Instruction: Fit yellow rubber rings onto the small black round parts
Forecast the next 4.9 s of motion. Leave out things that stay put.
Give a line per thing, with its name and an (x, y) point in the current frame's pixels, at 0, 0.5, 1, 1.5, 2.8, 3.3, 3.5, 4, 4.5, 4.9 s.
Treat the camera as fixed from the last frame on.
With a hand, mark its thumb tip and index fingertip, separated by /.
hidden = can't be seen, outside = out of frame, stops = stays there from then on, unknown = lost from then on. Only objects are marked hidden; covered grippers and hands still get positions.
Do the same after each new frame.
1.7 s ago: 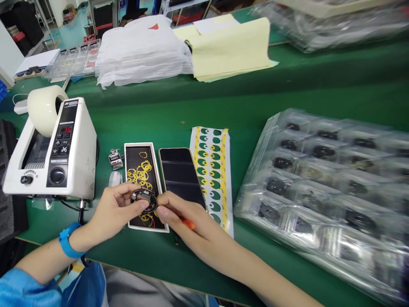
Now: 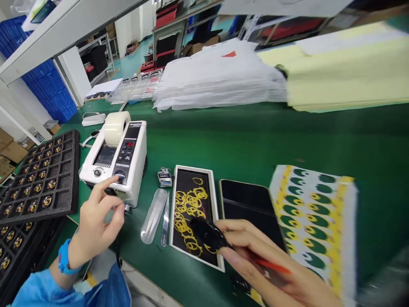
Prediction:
orange plastic pry stick: (268, 265) (283, 237) (264, 239) (262, 235) hidden (308, 152) (291, 206) (380, 249) (292, 263) (235, 270)
small black round part: (208, 234) (250, 225) (224, 220) (226, 219) hidden (286, 160) (321, 155) stops
small black round part: hidden hidden hidden hidden hidden (52, 185) (70, 190) (190, 221) (194, 202) (190, 199)
yellow ring: hidden hidden hidden hidden hidden hidden hidden (190, 221) (194, 202) (190, 199)
piece of clear tape: hidden (217, 225) (214, 235) (215, 234) hidden hidden hidden hidden hidden hidden
left hand: (117, 205)/(121, 211) (216, 224)/(202, 238) (210, 224)/(198, 237) (204, 222)/(192, 229) (65, 197)/(70, 193) (55, 181)/(50, 187) unknown
right hand: (218, 248)/(213, 250) (247, 226)/(233, 240) (232, 225)/(226, 245) (229, 223)/(224, 242) unknown

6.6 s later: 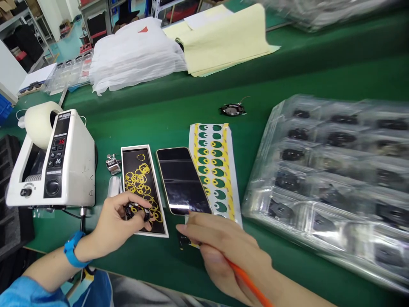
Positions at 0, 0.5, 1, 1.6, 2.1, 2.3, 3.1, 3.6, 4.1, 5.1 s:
orange plastic pry stick: hidden (179, 238) (178, 231) (176, 225) (164, 222) (203, 219) (370, 201) (189, 190) (178, 195) (176, 196)
small black round part: (136, 212) (147, 210) (150, 215) (126, 188) (127, 194) (121, 189) (125, 192) (135, 196) (146, 201) (147, 203)
yellow ring: (134, 210) (147, 210) (151, 210) (156, 212) (149, 220) hidden hidden hidden hidden hidden
small dark round cover: hidden hidden hidden hidden hidden hidden (369, 210) (160, 195) (148, 202) (149, 204)
left hand: (147, 215)/(149, 209) (152, 220)/(158, 196) (153, 226)/(166, 196) (133, 191)/(130, 180) (130, 188)/(129, 186) (123, 182)/(121, 180) (131, 191)/(131, 181) (141, 208)/(143, 183) (150, 215)/(155, 186) (148, 215)/(154, 189)

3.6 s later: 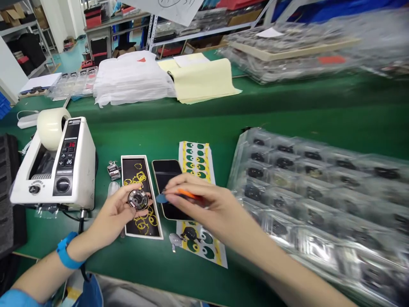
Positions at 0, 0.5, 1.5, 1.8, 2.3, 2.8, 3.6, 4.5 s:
orange plastic pry stick: (187, 194) (177, 199) (175, 200) (172, 201) (171, 200) (164, 206) (160, 204) (190, 201)
small black round part: (138, 200) (148, 205) (148, 206) (149, 206) (150, 206) (146, 206) (144, 209) (136, 200)
small dark round cover: (162, 199) (150, 205) (150, 207) (150, 207) (150, 206) (147, 206) hidden hidden
left hand: (144, 210)/(145, 187) (151, 217)/(156, 191) (148, 218)/(154, 194) (149, 217)/(156, 194) (149, 216)/(156, 195) (153, 212)/(152, 196) (151, 208)/(148, 206) unknown
right hand: (169, 195)/(167, 205) (156, 199)/(155, 209) (157, 201)/(155, 212) (159, 202)/(157, 212) (157, 200)/(156, 210) (156, 202)/(155, 211) (153, 203)/(155, 214) (128, 207)/(134, 204)

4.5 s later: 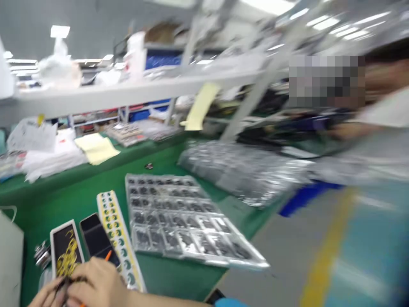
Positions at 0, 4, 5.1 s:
orange plastic pry stick: (107, 257) (93, 288) (94, 302)
small black round part: (66, 284) (74, 279) (79, 285)
right hand: (56, 301)/(66, 291) (81, 285)/(78, 285) (85, 279)/(83, 280)

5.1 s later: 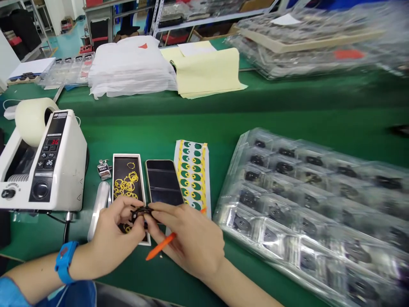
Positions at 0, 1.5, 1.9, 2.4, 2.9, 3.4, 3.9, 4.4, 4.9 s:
orange plastic pry stick: (163, 245) (161, 212) (169, 206) (172, 224) (181, 217) (179, 214) (175, 207) (172, 205) (182, 205)
small black round part: (141, 214) (144, 208) (143, 206) (141, 218) (135, 225) (154, 231) (149, 210) (147, 207) (155, 206)
piece of clear tape: hidden hidden hidden hidden (17, 227) (147, 219) (143, 209) (142, 208) (148, 204)
left hand: (144, 219)/(144, 211) (149, 199)/(138, 209) (147, 198)/(138, 202) (131, 230)/(149, 223) (22, 229)/(26, 240) (137, 226)/(129, 248) (140, 214)/(135, 231) (137, 210)/(132, 225) (122, 195)/(122, 204)
right hand: (153, 217)/(150, 216) (145, 206)/(151, 217) (144, 202)/(151, 211) (150, 210)/(150, 213) (148, 215)/(146, 219) (160, 212)/(154, 215) (157, 205)/(156, 215) (153, 204)/(154, 215) (161, 203)/(162, 216)

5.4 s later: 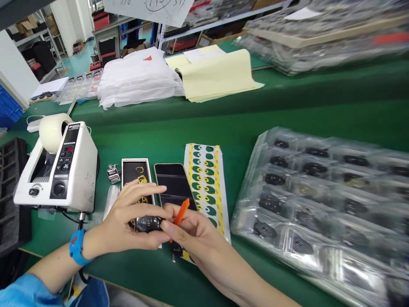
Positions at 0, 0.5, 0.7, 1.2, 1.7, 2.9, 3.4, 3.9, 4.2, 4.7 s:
orange plastic pry stick: (180, 218) (181, 216) (190, 209) (174, 209) (172, 205) (221, 173) (218, 222) (202, 226) (182, 243) (199, 237)
small black round part: (148, 223) (159, 209) (146, 199) (155, 208) (144, 202) (173, 140) stops
small black round part: hidden hidden hidden hidden hidden hidden (136, 193) (139, 198) (134, 193) (144, 201)
left hand: (172, 236)/(172, 220) (146, 210)/(162, 203) (150, 196)/(147, 191) (165, 209)/(152, 208) (128, 222)/(133, 207) unknown
right hand: (160, 221)/(167, 234) (168, 196)/(167, 219) (162, 196)/(168, 213) (157, 207)/(164, 222) (160, 199)/(157, 197) (207, 168)/(204, 184) (189, 209)/(179, 217) (180, 217)/(165, 222) (175, 237)/(153, 233) (175, 221)/(159, 215)

